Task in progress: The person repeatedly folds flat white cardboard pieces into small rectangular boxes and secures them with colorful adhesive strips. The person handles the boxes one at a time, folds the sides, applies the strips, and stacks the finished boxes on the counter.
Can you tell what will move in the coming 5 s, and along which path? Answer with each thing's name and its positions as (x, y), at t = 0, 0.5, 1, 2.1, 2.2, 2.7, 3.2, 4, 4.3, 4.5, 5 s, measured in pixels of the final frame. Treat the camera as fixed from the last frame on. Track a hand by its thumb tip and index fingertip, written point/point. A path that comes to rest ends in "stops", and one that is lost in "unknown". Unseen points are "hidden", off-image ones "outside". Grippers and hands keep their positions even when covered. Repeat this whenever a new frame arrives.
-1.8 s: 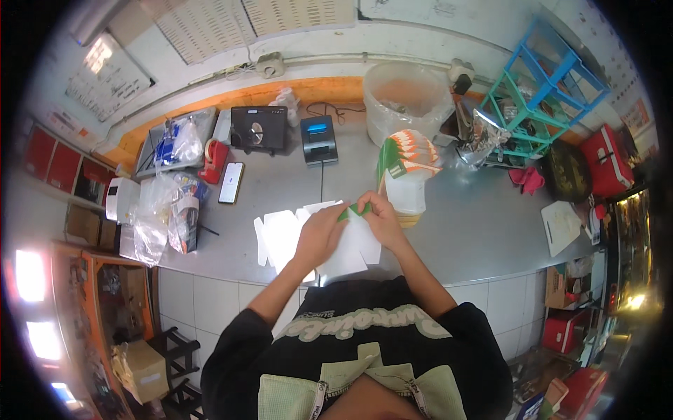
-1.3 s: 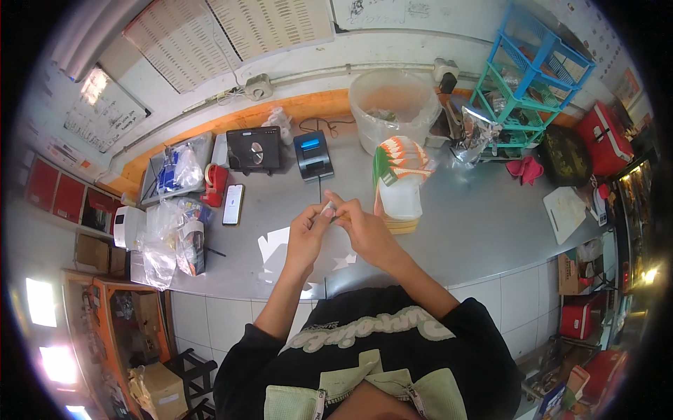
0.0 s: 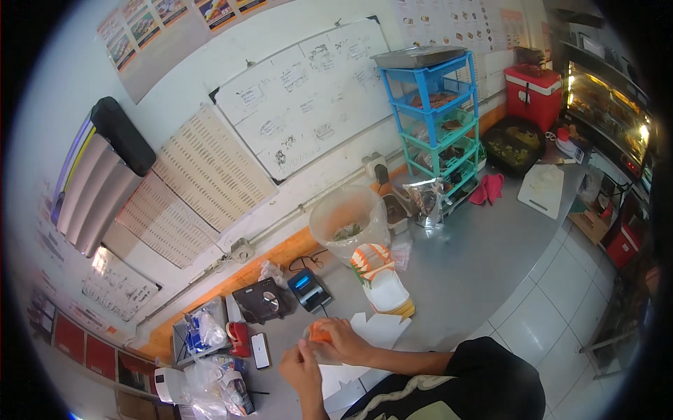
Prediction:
white cardboard food box with orange and green print: (363, 332) (374, 329) (329, 346) (324, 348) (325, 348) (349, 359) (338, 313) (374, 368) (377, 365) (367, 360) (348, 374)
left hand: (304, 345)/(304, 347) (305, 331)/(311, 330) (315, 337)/(314, 332) (332, 344)/(321, 335) (332, 345)/(321, 336) (355, 357)/(366, 366) (322, 346)/(321, 339) (350, 352)/(352, 353) (352, 354)/(349, 350) (331, 355)/(327, 355) (335, 350)/(328, 341)
right hand: (317, 345)/(317, 326) (328, 340)/(321, 330) (327, 331)/(329, 327) (335, 340)/(332, 338) (336, 341)/(333, 339) (357, 346)/(343, 336) (354, 399)/(342, 399) (362, 358)/(359, 354) (358, 352)/(349, 342) (357, 349)/(345, 325) (362, 350)/(344, 347)

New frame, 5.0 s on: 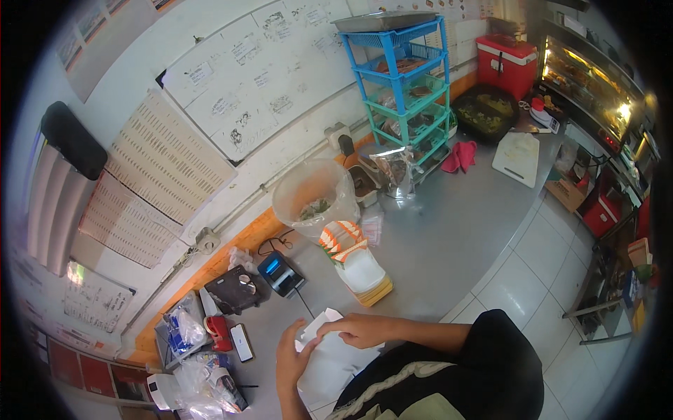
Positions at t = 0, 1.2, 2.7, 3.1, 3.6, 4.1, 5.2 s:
white cardboard food box with orange and green print: (331, 362) (327, 348) (344, 350) (345, 347) (335, 347) (318, 342) (350, 354)
left hand: (314, 338)/(306, 329) (303, 325)/(303, 328) (315, 344)/(318, 328) (309, 328)/(301, 326) (301, 329)/(303, 324) (309, 329)/(306, 324) (301, 328)/(306, 342)
right hand: (342, 336)/(322, 336) (316, 323)/(308, 316) (325, 327)/(321, 319) (322, 319)/(327, 319) (330, 314)/(337, 312) (316, 320)/(319, 319) (323, 313)/(323, 310)

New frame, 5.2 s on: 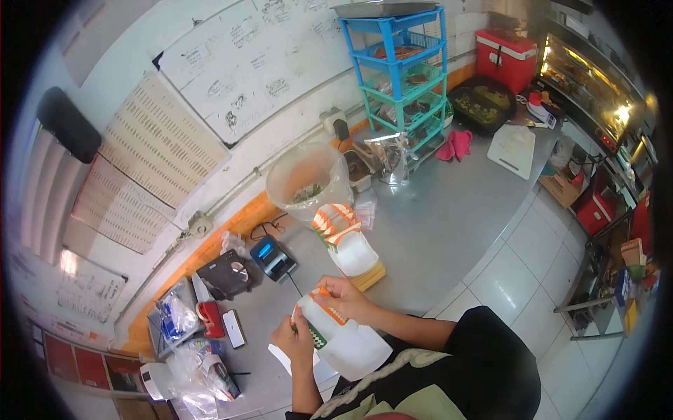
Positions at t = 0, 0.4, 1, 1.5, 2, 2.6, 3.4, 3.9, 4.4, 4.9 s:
white cardboard food box with orange and green print: (343, 338) (356, 333) (353, 316) (315, 327) (315, 337) (330, 314) (382, 252) (355, 233) (352, 236) (353, 245)
left hand: (293, 311)/(299, 326) (311, 324)/(309, 313) (336, 335)/(329, 330) (327, 313)/(318, 305) (326, 320)/(319, 309) (305, 319)/(301, 311) (352, 266)/(334, 244) (366, 274)/(335, 244) (349, 256)/(335, 229) (356, 271)/(342, 238)
right hand: (315, 295)/(315, 293) (357, 321)/(353, 315) (359, 294)/(346, 285) (340, 298)/(337, 293) (340, 315)/(336, 305) (344, 289)/(336, 282) (394, 237)/(386, 235) (364, 213)/(362, 216) (365, 226)/(363, 210) (376, 246)/(357, 220)

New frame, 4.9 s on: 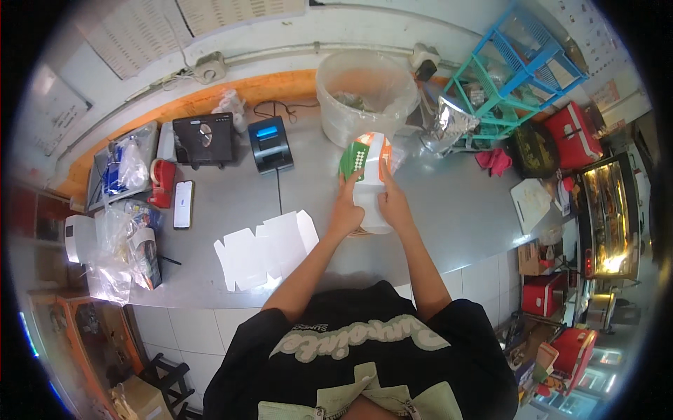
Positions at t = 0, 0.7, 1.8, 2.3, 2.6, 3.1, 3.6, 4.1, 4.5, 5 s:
white cardboard food box with orange and green print: (265, 249) (268, 251) (277, 263) (305, 261) (299, 264) (311, 272) (290, 259) (300, 241) (303, 247) (280, 254)
left hand: (356, 211)/(363, 170) (229, 267)/(219, 258) (281, 246)/(274, 218) (293, 247)/(293, 238) (283, 237)/(283, 227) (304, 245)/(306, 244) (249, 232)/(242, 213) (264, 252)/(250, 237) (268, 233)/(264, 226) (290, 248)/(278, 234)
right hand: (386, 197)/(386, 162) (323, 252)/(322, 233) (313, 249)/(305, 247) (323, 235)/(317, 232) (323, 238)/(312, 235) (314, 243)/(311, 233) (310, 244)/(303, 217) (280, 230)/(299, 191) (294, 236)/(296, 228) (300, 246)/(296, 244)

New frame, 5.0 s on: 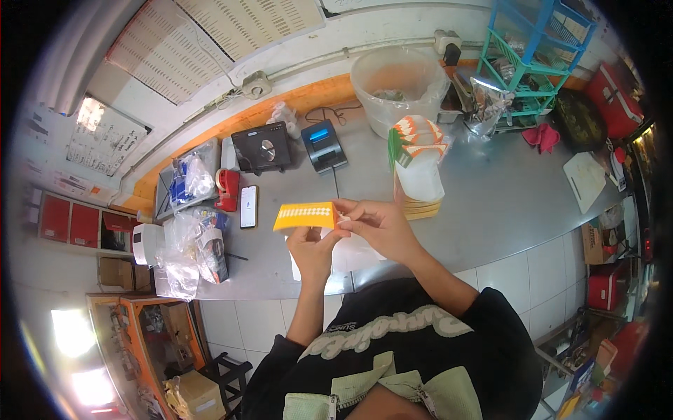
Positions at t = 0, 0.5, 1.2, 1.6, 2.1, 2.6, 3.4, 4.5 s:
white cardboard food box with orange and green print: (328, 231) (327, 237) (338, 234) (338, 238) (332, 248) (325, 248) (326, 151) (387, 255)
left hand: (341, 229)/(329, 217) (335, 236)/(327, 224) (342, 232)/(337, 226) (344, 231)/(344, 222) (243, 419)/outside unknown
right hand: (347, 224)/(344, 223) (348, 241)/(344, 238) (357, 237)/(349, 223) (353, 241)/(350, 216) (383, 221)/(371, 214) (374, 227)/(362, 223) (364, 220)/(358, 233) (378, 244)/(380, 238)

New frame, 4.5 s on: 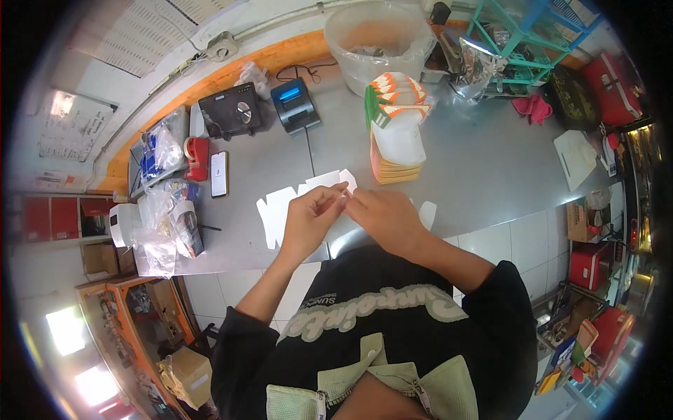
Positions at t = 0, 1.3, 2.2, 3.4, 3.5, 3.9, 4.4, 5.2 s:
white cardboard food box with orange and green print: (363, 224) (343, 224) (318, 216) (348, 215) (344, 218) (321, 203) (315, 187) (352, 216)
left hand: (341, 201)/(344, 200) (340, 199)/(337, 193) (303, 192)/(295, 184) (320, 191)/(312, 190) (318, 191)/(314, 190) (321, 185)/(320, 184) (323, 189)/(333, 174) (289, 199)/(298, 219)
right hand: (353, 212)/(355, 205) (371, 186)/(359, 184) (338, 195)/(334, 184) (355, 170)/(357, 172) (354, 176)/(357, 179) (337, 177)/(338, 178) (338, 180)/(341, 167) (360, 200)/(358, 191)

